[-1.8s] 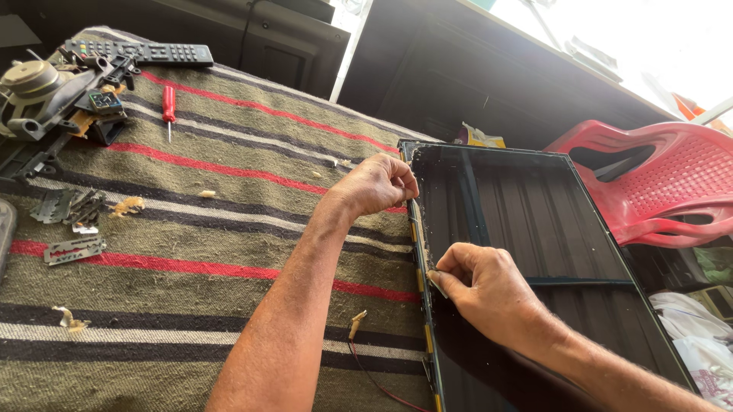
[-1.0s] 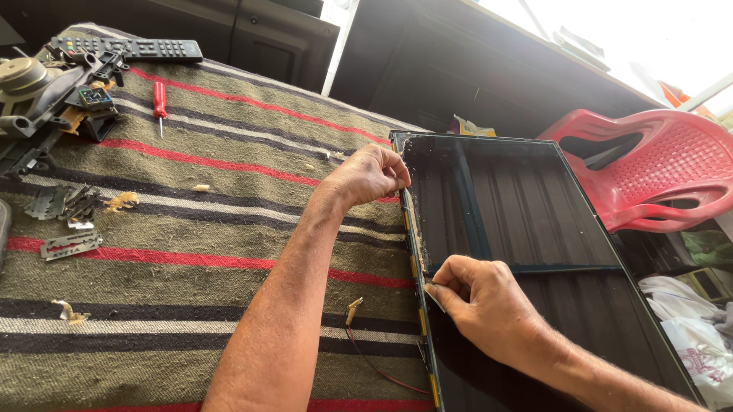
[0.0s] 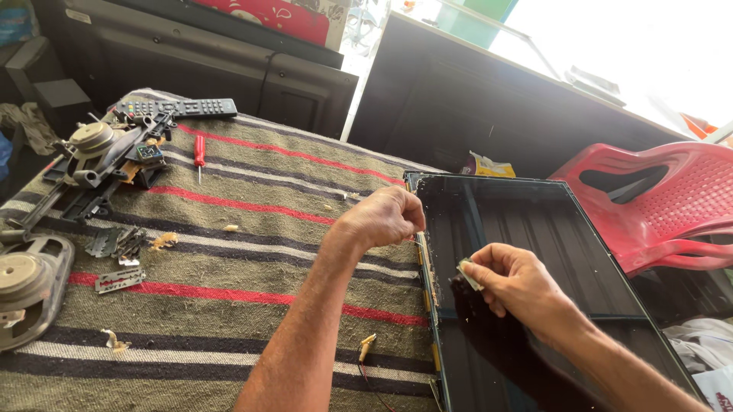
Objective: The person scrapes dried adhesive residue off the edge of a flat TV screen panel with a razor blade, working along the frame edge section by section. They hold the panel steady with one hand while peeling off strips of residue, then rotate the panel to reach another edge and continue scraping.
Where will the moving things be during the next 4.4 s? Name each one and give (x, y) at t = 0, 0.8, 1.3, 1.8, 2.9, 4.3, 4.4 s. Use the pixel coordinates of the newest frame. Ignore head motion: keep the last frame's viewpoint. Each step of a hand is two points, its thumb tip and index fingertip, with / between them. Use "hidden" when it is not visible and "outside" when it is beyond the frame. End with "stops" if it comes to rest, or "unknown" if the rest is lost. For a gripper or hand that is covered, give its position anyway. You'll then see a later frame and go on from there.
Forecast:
small razor blade: (470, 276) (461, 269) (450, 264) (433, 246) (432, 241) (441, 275) (441, 276)
left hand: (411, 232)/(422, 232) (410, 233)/(416, 237) (392, 238)/(405, 240) (380, 208)/(383, 213) (414, 217)/(417, 221) stops
right hand: (465, 266)/(469, 277) (459, 258)/(460, 268) (450, 251)/(451, 260) (428, 238)/(432, 245) (427, 232)/(435, 236) (434, 264)/(442, 273) (434, 266)/(444, 273)

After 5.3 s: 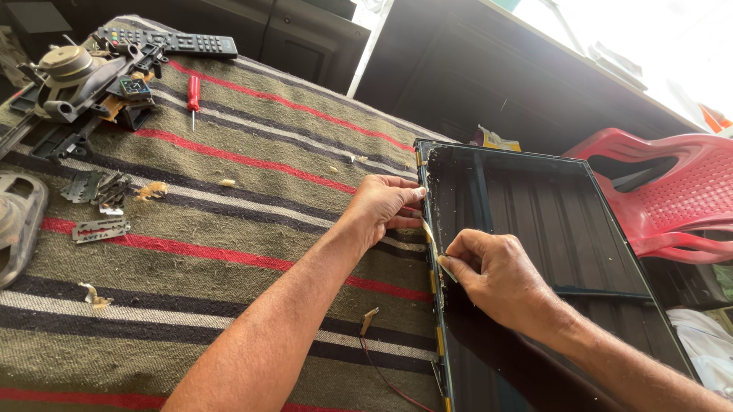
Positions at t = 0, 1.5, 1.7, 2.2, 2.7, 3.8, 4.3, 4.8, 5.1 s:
small razor blade: (447, 270) (453, 298) (453, 302) (462, 297) (460, 258) (441, 250) (437, 249) stops
long beige adhesive strip: (429, 240) (429, 240) (429, 240) (429, 240) (432, 249) hidden (200, 242) stops
left hand: (422, 190)/(424, 189) (424, 182)/(427, 184) (424, 182)/(427, 184) (418, 174)/(422, 179) (419, 231)/(428, 219) (206, 208)/(190, 205) (395, 267)/(425, 261) (396, 275)/(388, 269) (396, 266)/(383, 266)
right hand: (441, 260)/(449, 267) (447, 287)/(455, 293) (447, 291)/(456, 298) (459, 287)/(460, 294) (457, 247)/(459, 257) (439, 240)/(438, 249) (435, 239)/(434, 247) stops

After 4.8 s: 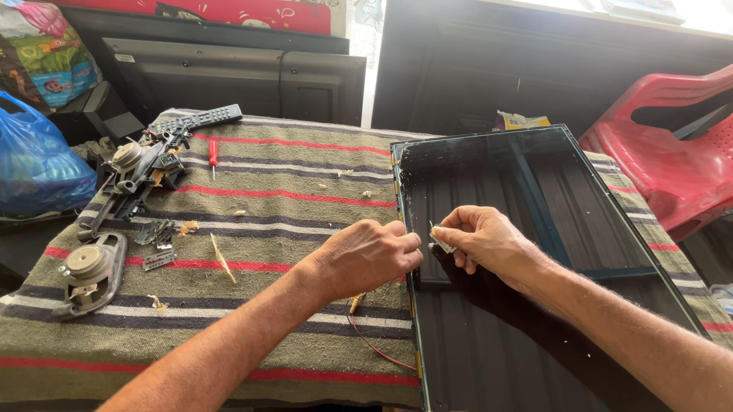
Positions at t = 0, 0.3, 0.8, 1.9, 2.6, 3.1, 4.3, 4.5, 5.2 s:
small razor blade: (441, 239) (441, 240) (440, 241) (431, 249) (442, 260) (444, 273) (438, 249) (438, 252) (446, 245)
left hand: (405, 266)/(396, 262) (404, 259)/(392, 260) (392, 238)/(383, 243) (414, 213)/(423, 227) (421, 215)/(428, 223) (422, 214)/(429, 220) (421, 237)/(428, 231) (421, 238)/(430, 232) (429, 242)/(430, 237)
right hand: (435, 231)/(440, 239) (436, 229)/(440, 238) (434, 231)/(438, 240) (428, 242)/(437, 243) (436, 253)/(445, 260) (439, 266)/(448, 271) (433, 242)/(443, 245) (433, 245)/(443, 251) (442, 239)/(451, 243)

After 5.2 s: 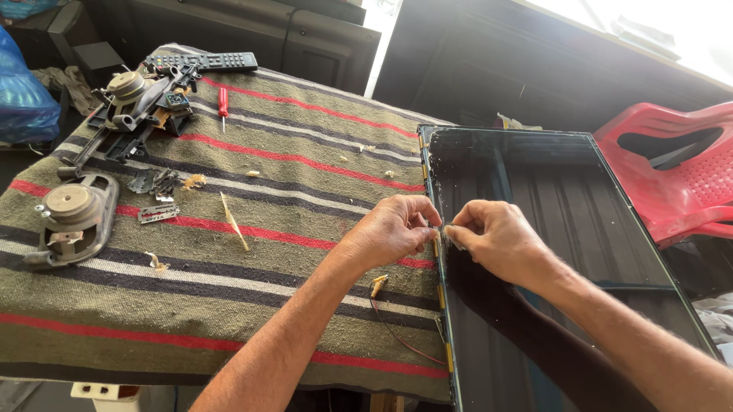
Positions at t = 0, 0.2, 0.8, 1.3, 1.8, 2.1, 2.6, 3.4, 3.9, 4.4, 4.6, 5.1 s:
small razor blade: (452, 238) (447, 237) (446, 245) (450, 253) (460, 262) (468, 249) (463, 247) (454, 244) (451, 242) (446, 184) (443, 186) (451, 194)
small curled adhesive scrap: (439, 232) (435, 231) (434, 240) (438, 243) (440, 243) (438, 242) (437, 250) (442, 242) (354, 206) (265, 202) stops
left hand: (437, 233)/(438, 228) (430, 231)/(433, 222) (430, 233)/(434, 228) (435, 243)/(436, 238) (439, 237)/(444, 236) (434, 234)/(438, 235) (420, 246)/(427, 251) (433, 245)/(433, 245) (348, 229)/(356, 228) (315, 150)/(322, 146) (376, 152)/(379, 158) (423, 163)/(433, 182)
right hand: (450, 231)/(457, 237) (443, 228)/(450, 234) (443, 239)/(450, 243) (446, 247)/(452, 252) (454, 253)/(457, 258) (464, 240)/(467, 251) (456, 237)/(461, 244) (447, 235)/(450, 243) (447, 231)/(451, 239) (441, 177)/(446, 177) (438, 179)/(443, 179) (447, 190)/(450, 189)

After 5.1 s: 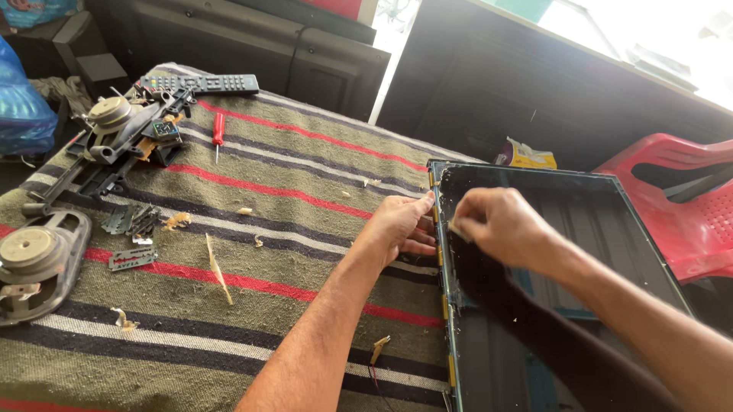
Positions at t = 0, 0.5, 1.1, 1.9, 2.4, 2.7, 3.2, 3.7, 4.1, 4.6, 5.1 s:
small razor blade: (459, 230) (458, 225) (455, 267) (461, 263) (458, 269) (459, 298) (462, 309) (459, 300) (459, 284) (458, 306) (463, 338)
left hand: (431, 193)/(440, 213) (430, 195)/(443, 217) (443, 202)/(443, 221) (443, 206)/(443, 219) (444, 205)/(442, 217) (444, 207)/(443, 217) (447, 212)/(446, 219) stops
right hand: (456, 226)/(458, 224) (457, 220)/(458, 219) (456, 261)/(460, 258) (461, 259)/(460, 257) (457, 264)/(460, 262) (461, 296)/(464, 292) (464, 307)/(463, 299) (461, 298)/(463, 294) (459, 278)/(462, 281) (455, 302)/(459, 300) (463, 333)/(465, 326)

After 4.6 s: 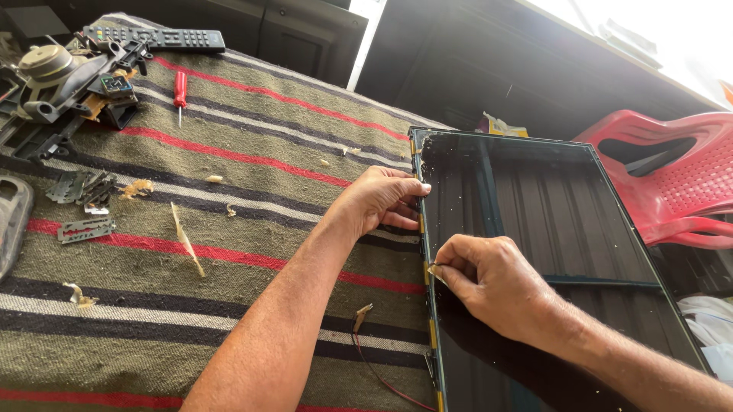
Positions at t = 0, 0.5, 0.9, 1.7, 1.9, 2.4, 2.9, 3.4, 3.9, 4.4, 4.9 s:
small razor blade: (438, 275) (442, 305) (444, 271) (440, 263) (441, 248) (441, 257) (439, 248) (442, 176) (429, 167) (432, 189) (427, 171)
left hand: (426, 185)/(426, 190) (425, 185)/(426, 188) (428, 184)/(427, 188) (422, 182)/(424, 189) (424, 182)/(426, 189) (420, 177)/(424, 185) (420, 178)/(426, 188) (409, 170)/(424, 176) (419, 172)/(425, 163) stops
right hand: (435, 271)/(438, 269) (442, 301)/(444, 294) (445, 269)/(447, 265) (439, 255)/(442, 251) (443, 247)/(445, 244) (445, 245)/(446, 245) (441, 245)/(443, 247) (441, 168)/(445, 167) (428, 159)/(431, 160) (429, 180)/(432, 180) (426, 162)/(431, 164)

